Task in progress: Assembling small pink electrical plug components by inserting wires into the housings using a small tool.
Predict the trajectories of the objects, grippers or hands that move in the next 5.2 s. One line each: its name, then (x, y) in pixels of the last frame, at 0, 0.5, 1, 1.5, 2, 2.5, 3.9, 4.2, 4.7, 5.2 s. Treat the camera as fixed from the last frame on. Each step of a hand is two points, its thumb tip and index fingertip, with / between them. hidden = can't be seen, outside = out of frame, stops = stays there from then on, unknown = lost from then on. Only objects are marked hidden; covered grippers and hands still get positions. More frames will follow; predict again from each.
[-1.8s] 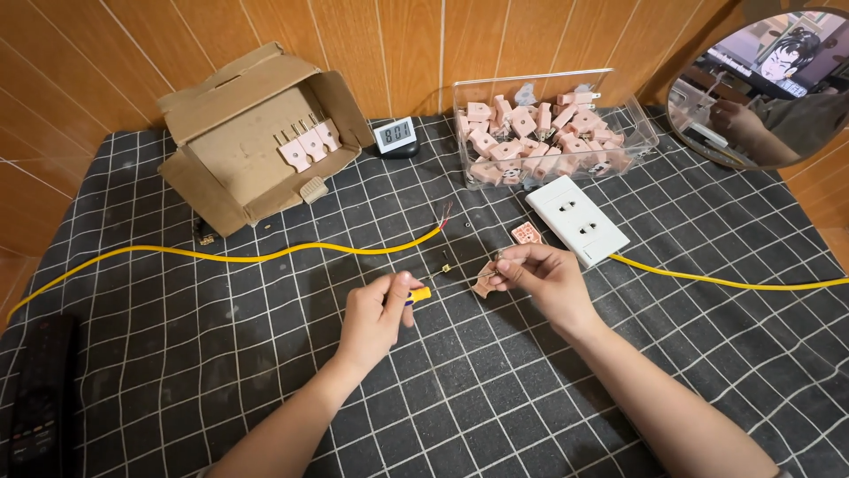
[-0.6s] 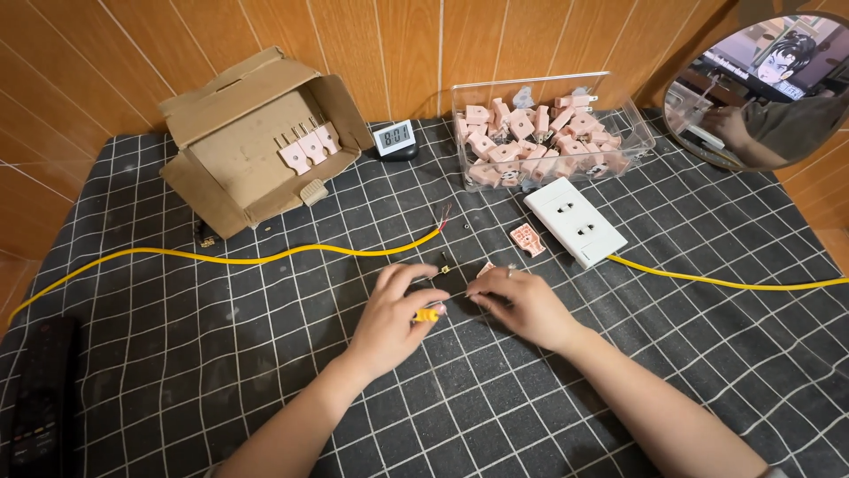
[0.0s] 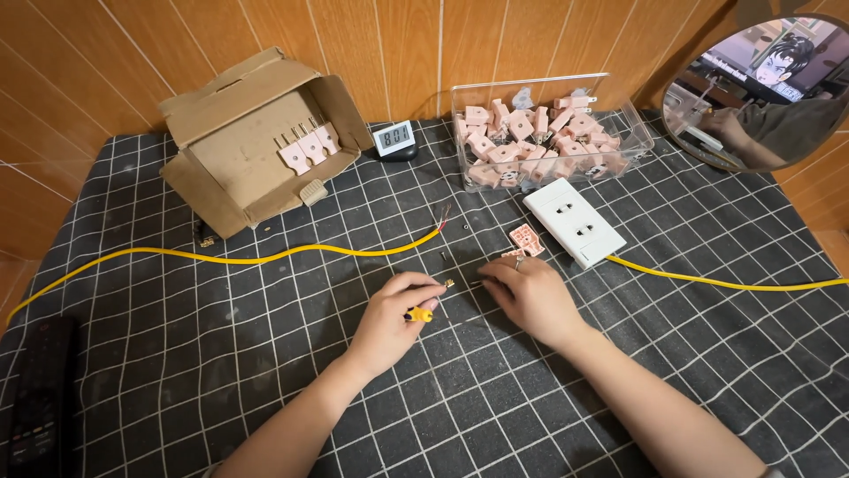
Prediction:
yellow and blue screwdriver: (421, 315) (434, 320) (425, 299) (412, 287) (410, 281) (418, 283) (413, 296) (410, 288) (385, 303) (385, 303)
yellow cable with stripped end: (239, 260) (239, 260) (239, 260) (239, 260) (239, 260) (239, 260) (239, 260) (239, 260) (238, 275) (241, 290)
small metal plug pin: (448, 283) (459, 313) (497, 273) (496, 272) (497, 273) (495, 269) (490, 270) (499, 257) stops
left hand: (436, 304)/(446, 289) (454, 315)/(462, 306) (439, 309)/(440, 291) (418, 294)/(433, 275) (423, 295)/(436, 274) (419, 292)/(426, 266) (408, 282)/(421, 288) (415, 289)/(417, 276) (430, 301)/(409, 271) (422, 291)/(420, 275)
right hand: (486, 282)/(482, 273) (461, 322)/(456, 312) (500, 261)/(492, 257) (501, 261)/(493, 257) (501, 264)/(495, 262) (498, 261)/(496, 259) (492, 267)/(489, 261) (501, 256)/(500, 250) stops

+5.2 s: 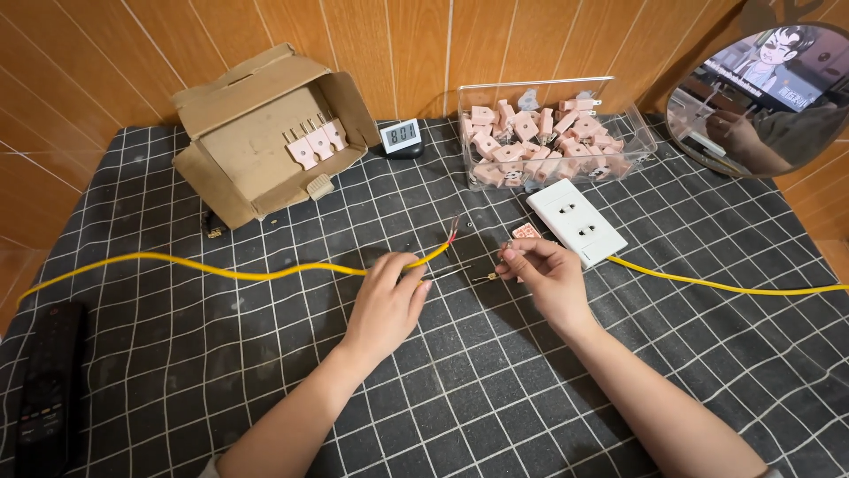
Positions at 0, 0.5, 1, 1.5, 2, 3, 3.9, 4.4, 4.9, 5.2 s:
yellow cable with stripped end: (252, 276) (256, 290) (262, 288) (265, 290) (267, 290) (266, 296) (268, 290) stops
small metal plug pin: (501, 252) (487, 284) (480, 283) (479, 287) (480, 287) stops
left hand: (427, 283)/(425, 268) (429, 296)/(457, 271) (437, 309)/(473, 297) (439, 315)/(478, 305) (437, 317)/(477, 306) (403, 298)/(426, 262) (397, 272)/(406, 277) (396, 278)/(408, 263) (409, 285)/(418, 270) (403, 289)/(416, 287)
right hand: (506, 252)/(504, 250) (489, 284)/(482, 284) (493, 274)/(485, 269) (489, 277)/(483, 268) stops

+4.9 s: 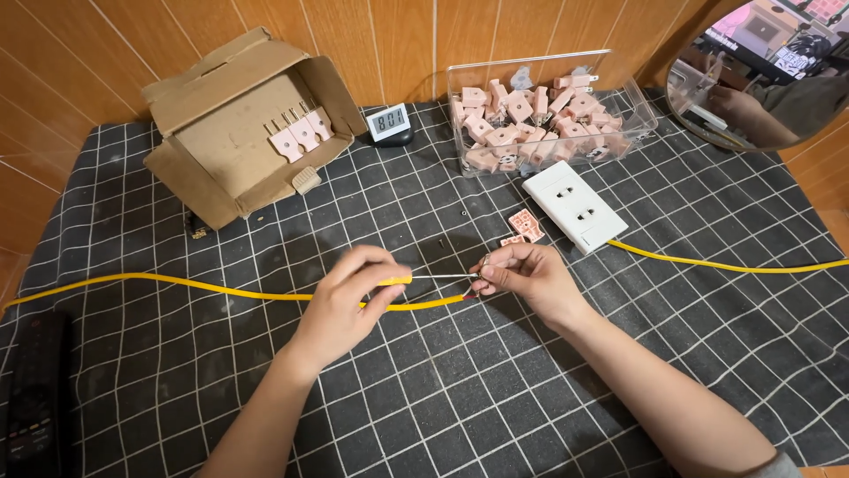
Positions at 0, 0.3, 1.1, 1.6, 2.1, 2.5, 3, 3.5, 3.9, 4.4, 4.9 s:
yellow and blue screwdriver: (397, 280) (399, 277) (383, 271) stops
small metal plug pin: (478, 274) (477, 273) (473, 276) (472, 262) (472, 263) (471, 253) (468, 251) (469, 253) (469, 252) (463, 251) (465, 258)
left hand: (401, 283)/(410, 267) (395, 287)/(409, 285) (381, 278)/(387, 264) (439, 310)/(458, 286) (437, 308)/(460, 288) (434, 302)/(460, 286) (435, 299)/(461, 280) (432, 302)/(462, 282) (430, 302)/(462, 282) (429, 298)/(457, 281) (368, 278)/(384, 252)
right hand: (481, 272)/(479, 266) (481, 272)/(480, 266) (477, 268)/(472, 266) (484, 261)/(480, 246) (472, 281)/(467, 273) (482, 274)/(474, 275) (479, 272)/(481, 267) (482, 264)/(482, 261) (485, 261)/(481, 258) (486, 273)/(480, 265) (488, 276)/(480, 266)

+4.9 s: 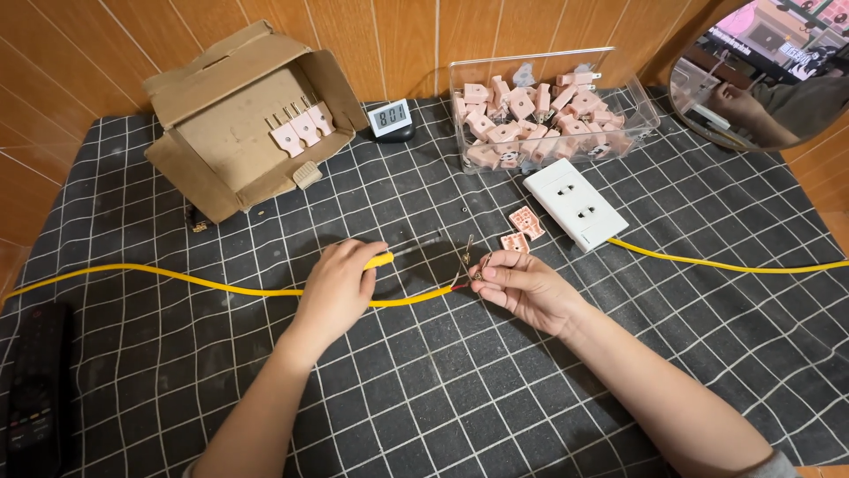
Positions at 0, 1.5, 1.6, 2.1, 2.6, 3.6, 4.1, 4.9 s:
yellow and blue screwdriver: (379, 260) (389, 284) (389, 283) (392, 281) (397, 273) (405, 279) (377, 257) (372, 259)
left hand: (369, 272)/(385, 247) (393, 276)/(399, 278) (394, 275)/(398, 277) (401, 279)/(410, 272) (404, 278)/(413, 264) (407, 286)/(419, 274) (378, 264)/(388, 247) (436, 304)/(448, 286)
right hand: (488, 272)/(480, 262) (483, 270)/(479, 259) (483, 269)/(479, 259) (484, 270)/(482, 259) (483, 270)/(482, 258) (483, 268)/(482, 260) (487, 261)/(481, 254) (538, 228)/(526, 211)

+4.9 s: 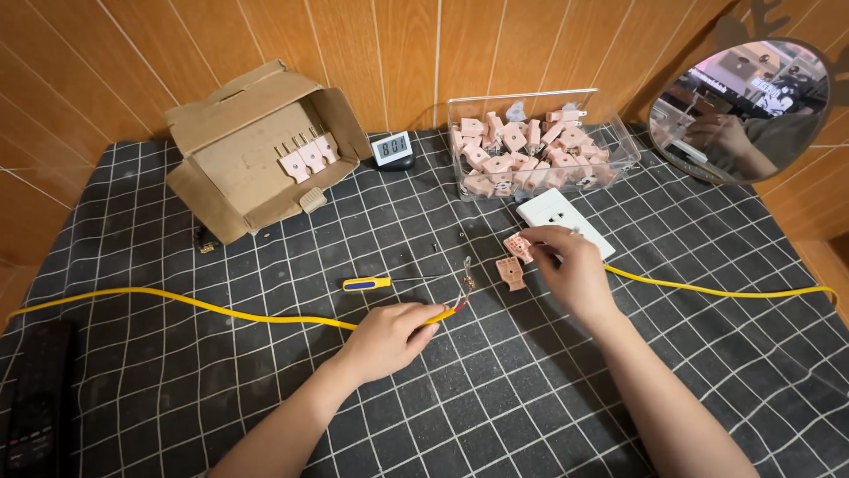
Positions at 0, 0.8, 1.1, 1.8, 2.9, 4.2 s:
yellow cable with stripped end: (251, 317) (253, 314) (251, 318) (250, 323) (251, 326) (256, 336)
pink ribbed plug housing half: (520, 247) (504, 262) (506, 266) (519, 272) (477, 291) (475, 295)
small metal plug pin: (470, 283) (474, 285) (465, 267) (461, 282) (479, 279) (490, 275)
right hand: (531, 252)/(519, 236) (508, 270)/(504, 248) (511, 271)/(505, 246) (526, 275)/(517, 252) (473, 302)/(461, 279) (484, 282)/(458, 281)

